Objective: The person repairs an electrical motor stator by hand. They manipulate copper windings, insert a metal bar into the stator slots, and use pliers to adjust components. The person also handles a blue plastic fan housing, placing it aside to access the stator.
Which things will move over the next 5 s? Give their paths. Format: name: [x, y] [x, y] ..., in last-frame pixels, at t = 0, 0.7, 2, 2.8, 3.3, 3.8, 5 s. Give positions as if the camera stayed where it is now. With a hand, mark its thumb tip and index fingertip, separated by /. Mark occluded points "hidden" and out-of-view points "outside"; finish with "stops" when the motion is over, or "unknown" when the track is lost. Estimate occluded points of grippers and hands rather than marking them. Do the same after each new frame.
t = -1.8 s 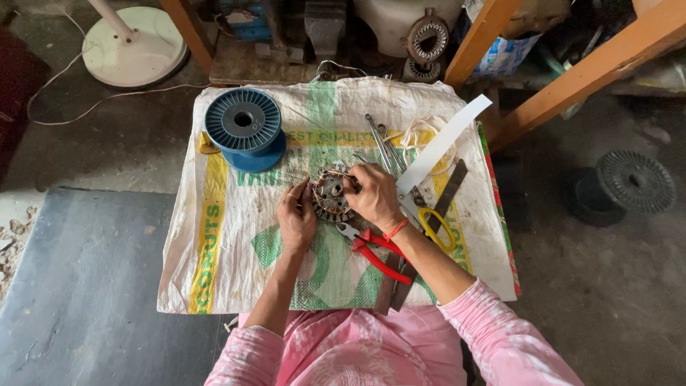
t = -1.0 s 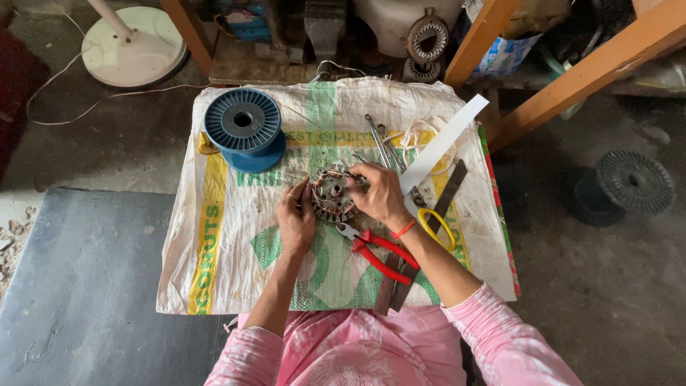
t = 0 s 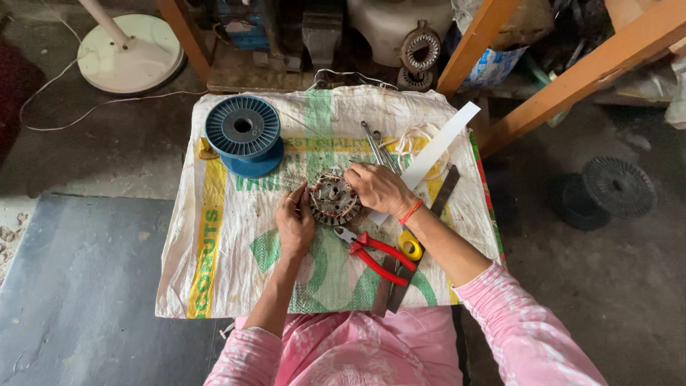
left hand: [303, 193]/[304, 183] [303, 195]/[304, 183] [304, 192]/[304, 180] [304, 193]/[305, 183] [303, 192]/[304, 182] [302, 191]/[304, 180] [291, 193]/[291, 179]
right hand: [365, 179]/[358, 181] [359, 184]/[350, 177] [342, 180]/[342, 171] [363, 175]/[362, 169] [375, 175]/[374, 174] stops

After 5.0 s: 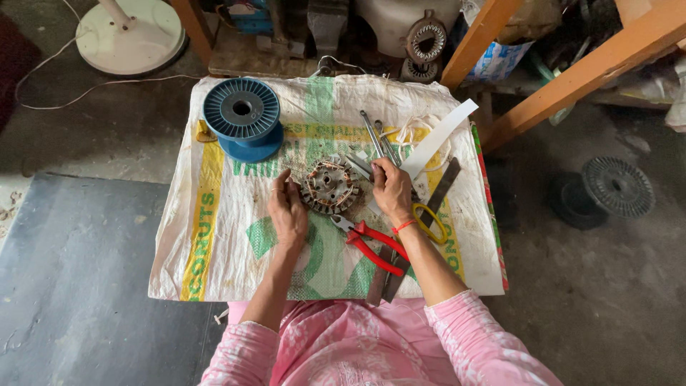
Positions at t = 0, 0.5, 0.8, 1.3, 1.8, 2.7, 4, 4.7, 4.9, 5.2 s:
red-handled pliers: [364, 239] [364, 239] [364, 239] [364, 239] [364, 239] hidden [352, 245] [417, 216] [397, 206] [397, 206]
left hand: [288, 182]/[288, 168] [298, 181]/[302, 175] stops
right hand: [374, 165]/[374, 163] [350, 201]/[348, 185] [339, 215]/[337, 196] [337, 211]/[336, 197] [337, 207]/[338, 198] [356, 196]/[366, 171] [340, 249]/[347, 220] [378, 173]/[388, 158] [351, 160]/[354, 151] [326, 155]/[339, 151]

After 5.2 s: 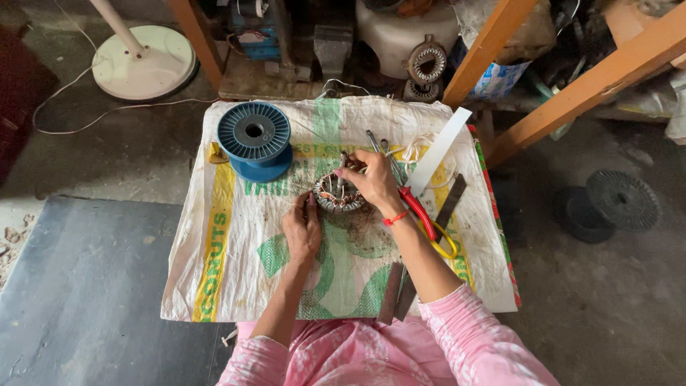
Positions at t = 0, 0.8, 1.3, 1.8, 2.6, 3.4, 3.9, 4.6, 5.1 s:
copper-wound motor stator with shaft: [340, 192] [344, 201] [344, 203] [344, 199] [342, 200] [343, 206] [344, 210] [346, 210] [335, 185]
left hand: [310, 197]/[310, 193] [311, 197]/[313, 194] [313, 199]/[315, 193] [314, 197]/[314, 192] [312, 196]/[313, 191] [309, 200]/[312, 192] [318, 196]/[324, 202] [353, 194]/[345, 215] [333, 197]/[333, 207]
right hand: [335, 172]/[348, 168] [344, 197]/[341, 182] [349, 200]/[343, 184] [375, 164]/[366, 157] [383, 194]/[378, 184] [372, 198]/[368, 188] [371, 199]/[368, 192] [373, 200]/[366, 194] [383, 195]/[375, 189]

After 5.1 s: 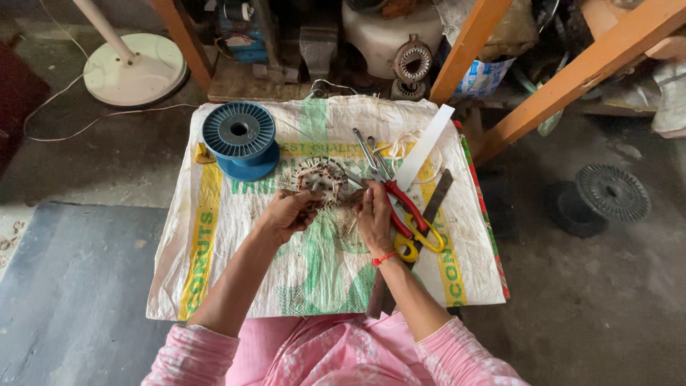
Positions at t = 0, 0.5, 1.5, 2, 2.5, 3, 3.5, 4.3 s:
copper-wound motor stator with shaft: [322, 182] [321, 174] [331, 182] [336, 181] [337, 181] [329, 182] stops
left hand: [319, 193]/[320, 203] [330, 202]/[328, 214] [337, 214]/[329, 218] [336, 211]/[331, 209] [340, 215]/[332, 209] stops
right hand: [369, 191]/[362, 186] [368, 190]/[361, 185] [368, 187]/[362, 186] [368, 187]/[363, 183] [371, 184]/[365, 174] [363, 182]/[357, 172] stops

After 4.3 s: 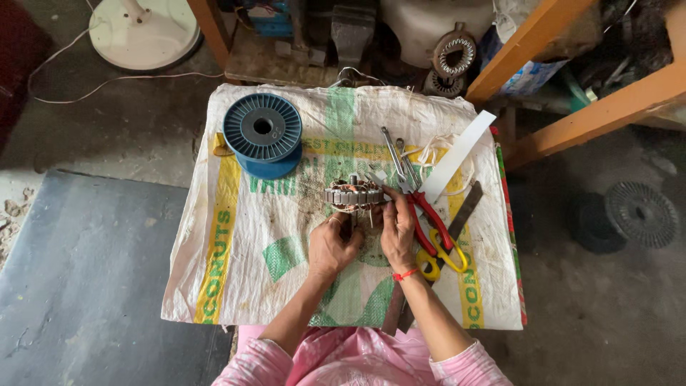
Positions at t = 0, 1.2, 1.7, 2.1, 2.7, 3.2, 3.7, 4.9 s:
right hand: [389, 202]/[383, 189] [373, 182]/[363, 179] [367, 192]/[359, 187] [368, 192]/[364, 181] [367, 192]/[363, 190] [359, 192]/[362, 184] [359, 188]/[363, 185] [368, 188]/[365, 186]

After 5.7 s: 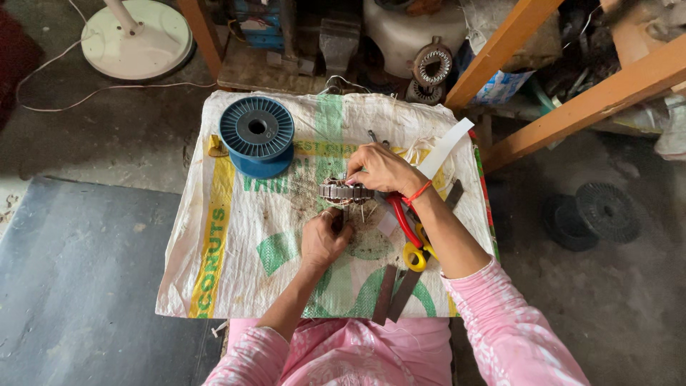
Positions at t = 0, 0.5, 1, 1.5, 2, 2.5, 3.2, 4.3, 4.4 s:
left hand: [350, 226]/[340, 217] [348, 225]/[339, 215] [348, 218]/[337, 219] [349, 221]/[338, 217] [349, 221]/[338, 216] [348, 224]/[339, 216] [341, 221]/[336, 217] [338, 212]/[333, 208] [339, 211]/[335, 206]
right hand: [351, 182]/[351, 177] [360, 191]/[369, 166] [343, 201]/[378, 177] [346, 195]/[368, 177] [345, 193]/[367, 177] [363, 210]/[398, 188] [359, 213]/[381, 188] [360, 219]/[364, 192] [362, 218]/[371, 191]

